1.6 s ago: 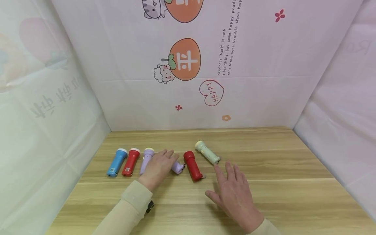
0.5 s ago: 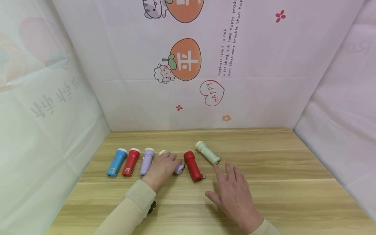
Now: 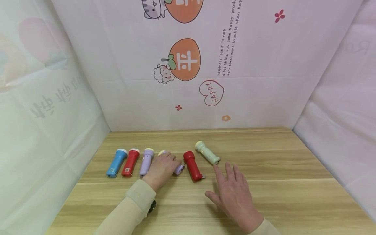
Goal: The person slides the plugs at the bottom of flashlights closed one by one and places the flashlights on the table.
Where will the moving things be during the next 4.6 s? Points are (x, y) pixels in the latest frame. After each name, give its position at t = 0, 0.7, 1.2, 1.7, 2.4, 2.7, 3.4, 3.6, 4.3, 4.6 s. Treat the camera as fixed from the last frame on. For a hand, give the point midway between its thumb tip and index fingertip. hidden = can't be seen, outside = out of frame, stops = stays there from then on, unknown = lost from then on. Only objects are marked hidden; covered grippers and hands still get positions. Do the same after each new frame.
lavender flashlight: (172, 163) (171, 163) (169, 164) (169, 165) (168, 166) (168, 166) (172, 167) (174, 168) (180, 173) (183, 175)
left hand: (180, 165) (179, 167) (179, 167) (179, 168) (179, 169) (180, 169) (182, 168) (185, 168) (192, 174) (194, 175)

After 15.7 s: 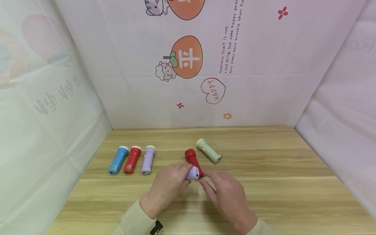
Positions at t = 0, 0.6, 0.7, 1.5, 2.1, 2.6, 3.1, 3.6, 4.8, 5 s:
lavender flashlight: (184, 173) (178, 169) (178, 168) (173, 164) (171, 162) (171, 160) (170, 160) (170, 160) (165, 160) (165, 160)
left hand: (195, 173) (189, 169) (189, 169) (183, 166) (180, 167) (180, 166) (178, 166) (176, 167) (170, 167) (169, 167)

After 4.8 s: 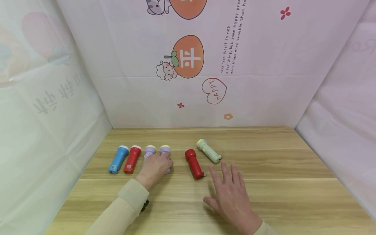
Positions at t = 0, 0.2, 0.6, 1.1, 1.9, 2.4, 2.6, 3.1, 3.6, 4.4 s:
left hand: (170, 167) (170, 167) (169, 167) (168, 167) (169, 167) (175, 162) (180, 159) (189, 160) (196, 159) (199, 162)

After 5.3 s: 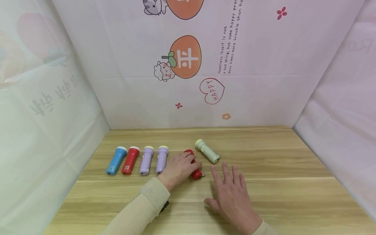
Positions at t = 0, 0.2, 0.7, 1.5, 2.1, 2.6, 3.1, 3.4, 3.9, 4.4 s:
all-red flashlight: (193, 164) (193, 164) (193, 164) (189, 165) (187, 167) (188, 169) (190, 167) (191, 168) (193, 172) (195, 175)
left hand: (199, 168) (199, 168) (198, 168) (196, 167) (194, 168) (195, 169) (198, 169) (200, 169) (201, 172) (204, 175)

